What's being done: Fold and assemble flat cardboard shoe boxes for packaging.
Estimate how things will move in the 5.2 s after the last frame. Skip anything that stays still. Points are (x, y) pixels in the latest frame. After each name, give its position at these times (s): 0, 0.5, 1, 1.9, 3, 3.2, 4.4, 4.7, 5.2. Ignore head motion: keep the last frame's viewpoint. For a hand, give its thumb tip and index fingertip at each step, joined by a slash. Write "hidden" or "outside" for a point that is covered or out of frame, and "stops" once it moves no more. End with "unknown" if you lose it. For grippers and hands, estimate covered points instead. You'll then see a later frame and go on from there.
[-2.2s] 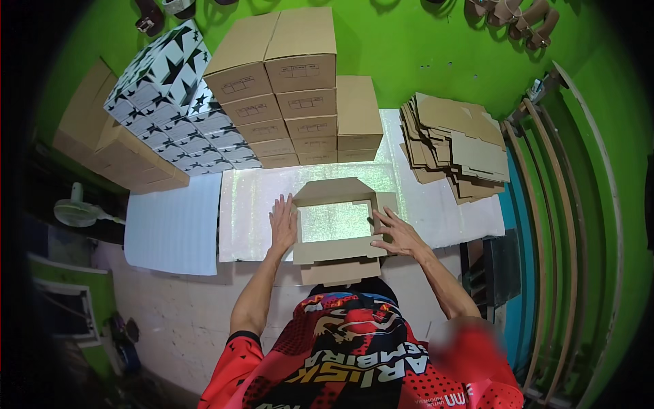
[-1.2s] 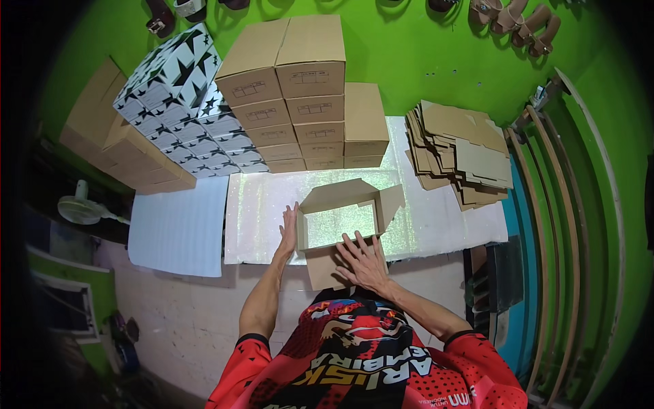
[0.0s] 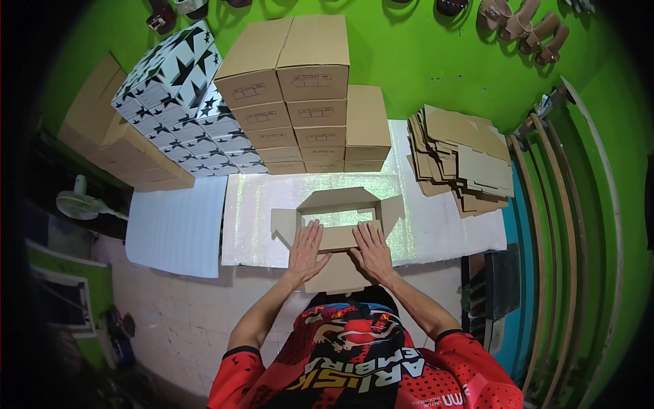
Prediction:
left hand: (332, 255)/(321, 224) (352, 255)/(346, 221) (354, 250)/(345, 219) (358, 249)/(359, 221) (314, 237)/(299, 213) (322, 236)/(306, 211) (301, 217)/(292, 199) (305, 218)/(299, 200) (314, 223)/(304, 200)
right hand: (349, 251)/(353, 228) (360, 252)/(366, 230) (361, 240)/(383, 215) (360, 229)/(379, 206) (352, 241)/(371, 208) unknown

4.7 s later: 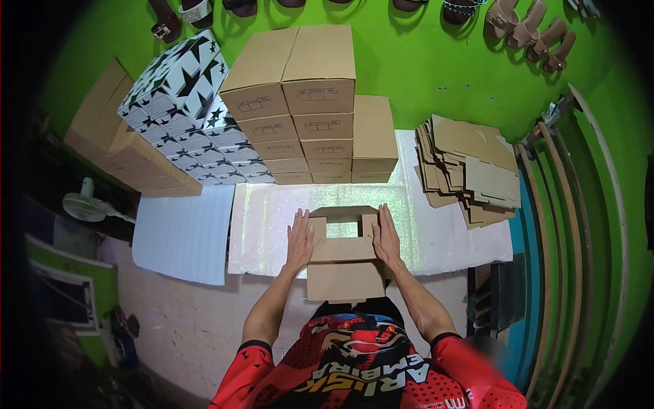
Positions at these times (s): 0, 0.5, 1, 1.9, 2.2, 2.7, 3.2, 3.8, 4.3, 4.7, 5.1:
left hand: (312, 229)/(306, 211) (320, 234)/(310, 212) (315, 228)/(306, 206) (332, 239)/(327, 218) (345, 259)/(334, 232) (341, 266)/(335, 241) (341, 266)/(337, 242) (345, 268)/(332, 230) (315, 265)/(328, 210) (329, 266)/(333, 212) (311, 263)/(299, 219)
right hand: (375, 223)/(382, 205) (363, 222)/(372, 200) (345, 240)/(352, 214) (338, 234)/(343, 209) (336, 236)/(340, 208) (335, 237)/(342, 212) (334, 239)/(343, 215) (342, 228)/(348, 200) (352, 267)/(347, 218) (340, 262)/(342, 218) (374, 248)/(387, 217)

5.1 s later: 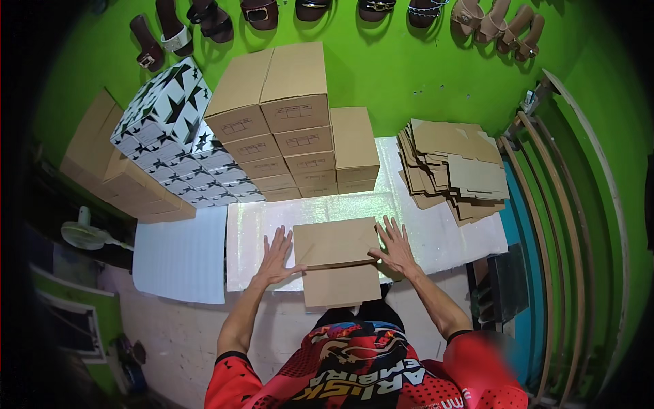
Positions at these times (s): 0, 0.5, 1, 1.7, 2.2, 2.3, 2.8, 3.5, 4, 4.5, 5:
brown cardboard shoe box: (338, 257) (339, 258) (341, 258) (341, 258) (340, 261) (342, 257) (342, 257) (342, 259) (312, 234) (330, 234) (306, 240)
left hand: (308, 274)/(292, 232) (312, 237)/(292, 220) (320, 274)/(315, 223) (302, 232)/(289, 223) (301, 247)/(290, 230) (309, 241)/(296, 222) (331, 218)/(318, 211) (278, 238)/(284, 236) (319, 233)/(308, 206) (332, 253)/(337, 231) (311, 259)/(295, 232)
right hand: (368, 254)/(377, 223) (344, 250)/(351, 221) (337, 273)/(319, 228) (320, 270)/(305, 230) (310, 267)/(303, 225) (319, 258)/(321, 216) (335, 220)/(355, 208) (309, 269)/(298, 241) (313, 245)/(310, 211) (338, 249)/(342, 219) (316, 247)/(314, 224)

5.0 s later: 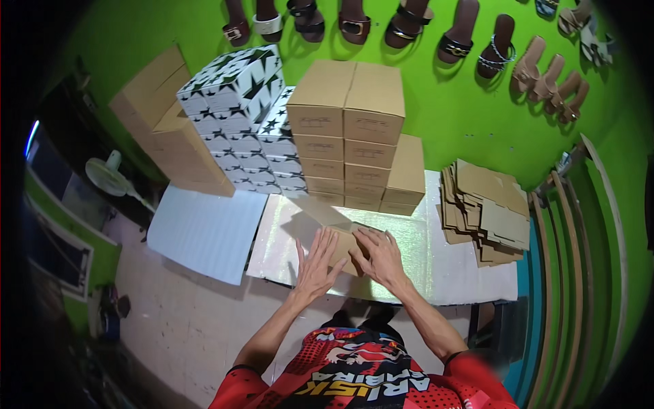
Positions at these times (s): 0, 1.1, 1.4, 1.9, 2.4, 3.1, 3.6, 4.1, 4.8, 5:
brown cardboard shoe box: (345, 243) (359, 247) (366, 248) (364, 247) (364, 249) (362, 262) (363, 266) (364, 261) stops
left hand: (345, 262)/(336, 234) (337, 270)/(328, 246) (341, 271)/(335, 244) (336, 270)/(326, 247) (336, 274)/(325, 251) (329, 267)/(317, 245) (326, 275)/(317, 248) (345, 282)/(348, 264) stops
right hand: (354, 252)/(357, 231) (377, 275)/(393, 254) (379, 284)/(396, 260) (385, 268)/(398, 249) (360, 222)/(368, 202) (367, 249)/(369, 233) (365, 288)/(367, 274) (367, 283)/(365, 271) (371, 284)/(375, 264) (374, 283)/(378, 263)

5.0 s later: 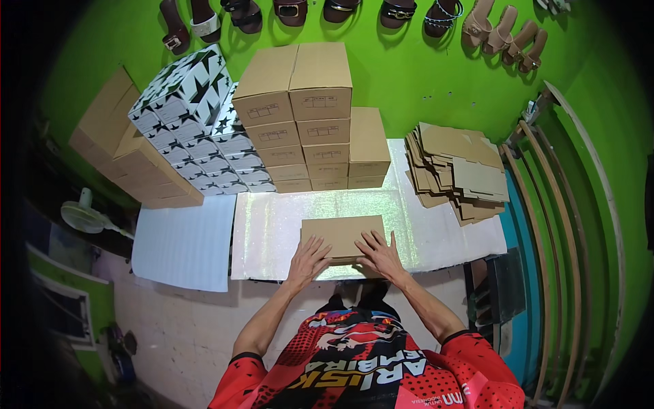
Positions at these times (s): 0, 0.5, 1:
right hand: (357, 261)/(356, 241) (355, 261)/(356, 240) (344, 274)/(350, 259)

